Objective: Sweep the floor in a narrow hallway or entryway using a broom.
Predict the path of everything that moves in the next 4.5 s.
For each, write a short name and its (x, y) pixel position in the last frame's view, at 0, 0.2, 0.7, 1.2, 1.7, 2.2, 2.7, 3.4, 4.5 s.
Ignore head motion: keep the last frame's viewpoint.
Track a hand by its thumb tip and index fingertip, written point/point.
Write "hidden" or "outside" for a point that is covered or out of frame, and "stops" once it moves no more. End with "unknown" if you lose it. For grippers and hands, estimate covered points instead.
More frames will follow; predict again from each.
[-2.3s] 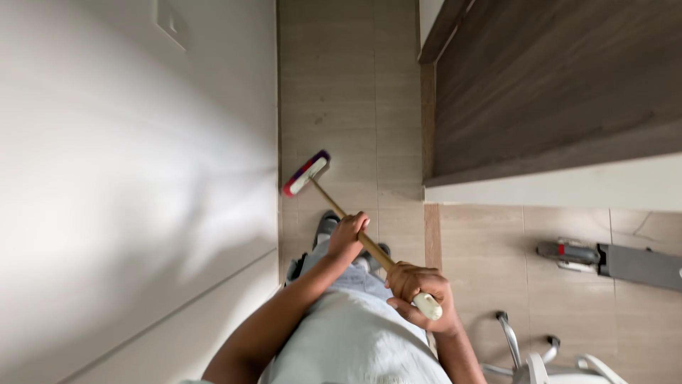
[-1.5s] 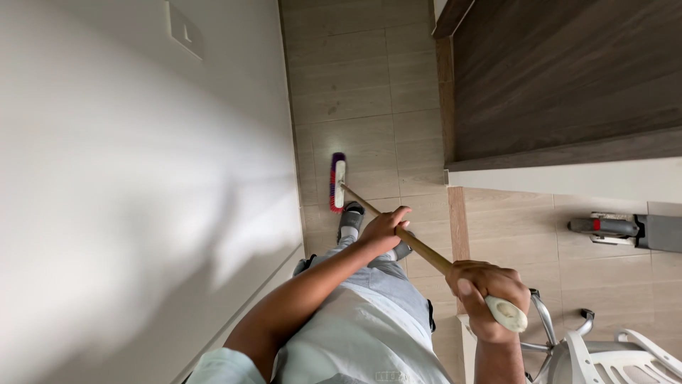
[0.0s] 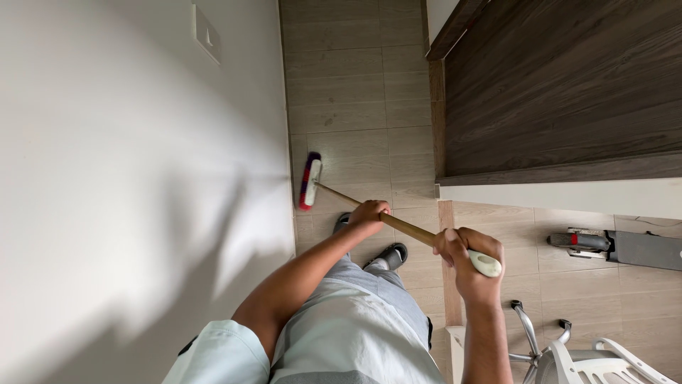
wooden-handled broom with red and purple bristles: (355, 202) (362, 199) (349, 163) (346, 167) (398, 204) (378, 218) (363, 219) (338, 225) (341, 238)
left hand: (385, 211)/(387, 215) (391, 207)/(393, 210) (380, 160)/(381, 165) (375, 170)/(376, 172) (427, 221)/(428, 223) (403, 238)/(404, 241) (380, 240)/(381, 241) (358, 234)/(358, 236) (369, 252)/(368, 254)
right hand: (448, 229)/(448, 258) (439, 235)/(439, 259) (422, 161)/(433, 192) (412, 174)/(428, 204) (514, 256)/(510, 279) (498, 303)/(500, 326) (432, 310)/(453, 320) (397, 301)/(414, 311) (410, 319)/(414, 333)

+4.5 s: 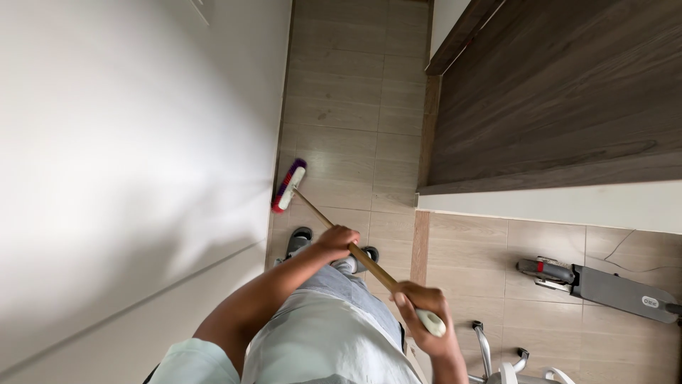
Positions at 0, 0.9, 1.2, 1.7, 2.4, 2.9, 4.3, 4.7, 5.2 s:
wooden-handled broom with red and purple bristles: (328, 222) (332, 209) (361, 229) (337, 242) (349, 252) (318, 256) (304, 242) (281, 273) (284, 265)
left hand: (354, 241)/(354, 244) (353, 230)/(353, 231) (381, 253)/(379, 254) (358, 261)/(357, 264) (379, 268)/(383, 268) (353, 263)/(356, 263) (350, 237)/(352, 236) (333, 267)/(332, 265) (329, 258)/(330, 256)
right hand: (396, 293)/(399, 308) (399, 288)/(412, 304) (428, 315)/(444, 332) (404, 331)/(422, 350) (418, 347)/(432, 361) (380, 344)/(397, 357) (355, 294)/(377, 311) (320, 324)/(346, 330) (319, 305)/(341, 309)

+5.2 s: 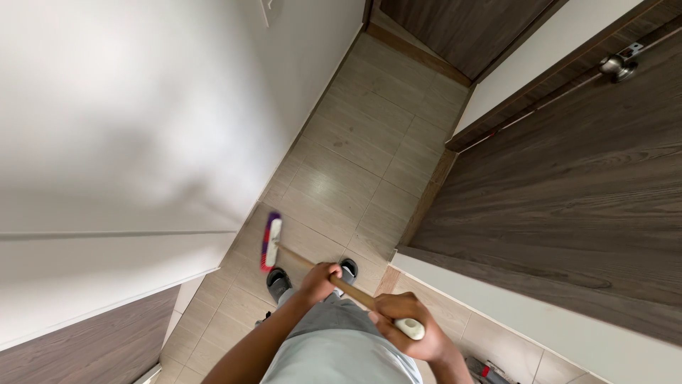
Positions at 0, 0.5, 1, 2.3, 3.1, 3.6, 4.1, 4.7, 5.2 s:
wooden-handled broom with red and purple bristles: (310, 265) (302, 249) (315, 261) (313, 245) (312, 228) (305, 175) (331, 172) (349, 180) (348, 259)
left hand: (335, 276)/(337, 274) (330, 267)/(330, 264) (344, 277)/(350, 276) (325, 266)/(327, 267) (324, 242)/(325, 246) (300, 207)/(299, 207) (320, 206)/(320, 206) (333, 205)/(331, 205) (331, 285)/(331, 285)
right hand: (372, 317)/(394, 329) (351, 340)/(376, 345) (370, 335)/(384, 347) (348, 310)/(365, 329) (375, 252)/(382, 267) (340, 224)/(350, 240) (362, 227)/(354, 231) (355, 237)/(350, 250) (354, 337)/(338, 345)

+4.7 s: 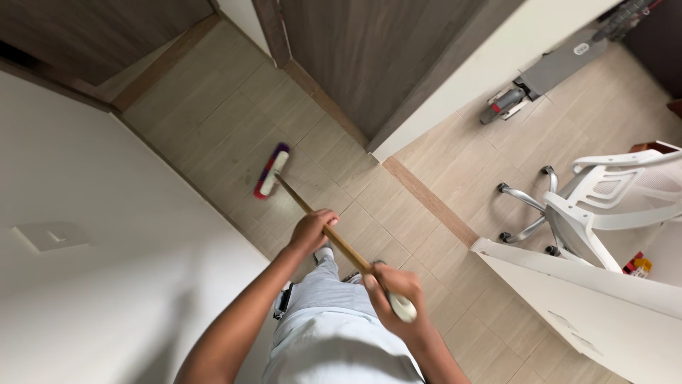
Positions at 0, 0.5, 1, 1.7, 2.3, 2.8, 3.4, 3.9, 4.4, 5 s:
wooden-handled broom with red and purple bristles: (308, 210) (400, 247) (404, 257) (430, 266) (372, 255) (355, 259) (332, 278) (308, 305) (323, 319) (307, 333)
left hand: (335, 221)/(335, 222) (421, 263)/(421, 263) (418, 264)/(414, 265) (444, 275)/(439, 277) (397, 267)/(395, 267) (392, 269)/(391, 270) (374, 272)/(373, 273) (352, 286)/(353, 292) (373, 297)/(373, 299) (349, 306)/(350, 308)
right hand: (367, 275)/(380, 291) (487, 322)/(483, 345) (492, 344)/(510, 364) (516, 361)/(540, 380) (459, 338)/(481, 358) (434, 360)/(460, 383) (417, 332)/(432, 332) (392, 363)/(414, 360) outside outside

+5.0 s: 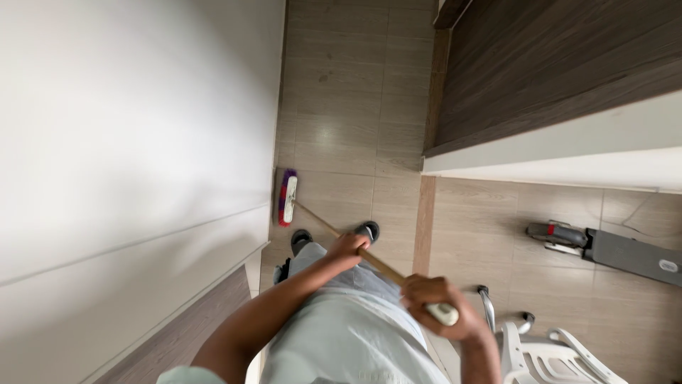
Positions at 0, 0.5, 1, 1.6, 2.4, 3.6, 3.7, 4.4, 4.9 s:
wooden-handled broom with red and purple bristles: (337, 234) (363, 225) (351, 231) (378, 191) (423, 202) (433, 216) (432, 216) (475, 226) (446, 181)
left hand: (362, 244)/(362, 246) (392, 246)/(393, 245) (381, 246)/(382, 247) (406, 209)/(405, 212) (438, 232)/(434, 234) (414, 235)/(411, 235) (412, 235)/(409, 235) (430, 250)/(435, 250) (405, 206)/(406, 207)
right hand: (403, 309)/(412, 319) (435, 319)/(465, 326) (426, 292)/(450, 302) (456, 290)/(482, 304) (467, 305)/(484, 320) (486, 316)/(495, 331) (479, 318)/(493, 334) (500, 336)/(516, 366) (452, 271)/(437, 289)

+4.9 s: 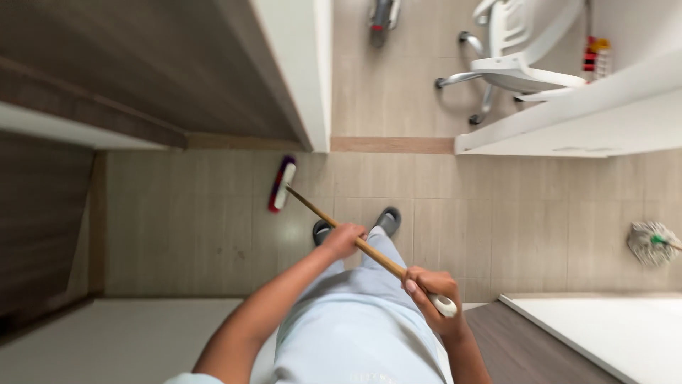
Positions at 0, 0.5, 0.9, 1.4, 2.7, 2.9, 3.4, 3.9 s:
wooden-handled broom with red and purple bristles: (332, 223) (401, 217) (370, 213) (451, 216) (372, 230) (328, 226) (340, 219) (403, 204)
left hand: (363, 238)/(364, 237) (421, 240)/(426, 237) (383, 233)/(385, 230) (465, 239)/(469, 236) (392, 257)/(397, 256) (356, 250)/(363, 245) (365, 242)/(369, 241) (418, 228)/(423, 226)
right hand: (411, 278)/(429, 296) (512, 297)/(533, 320) (463, 262)/(483, 273) (576, 282)/(606, 300) (443, 324)/(473, 340) (403, 307)/(430, 320) (416, 281)/(433, 297) (512, 262)/(538, 279)

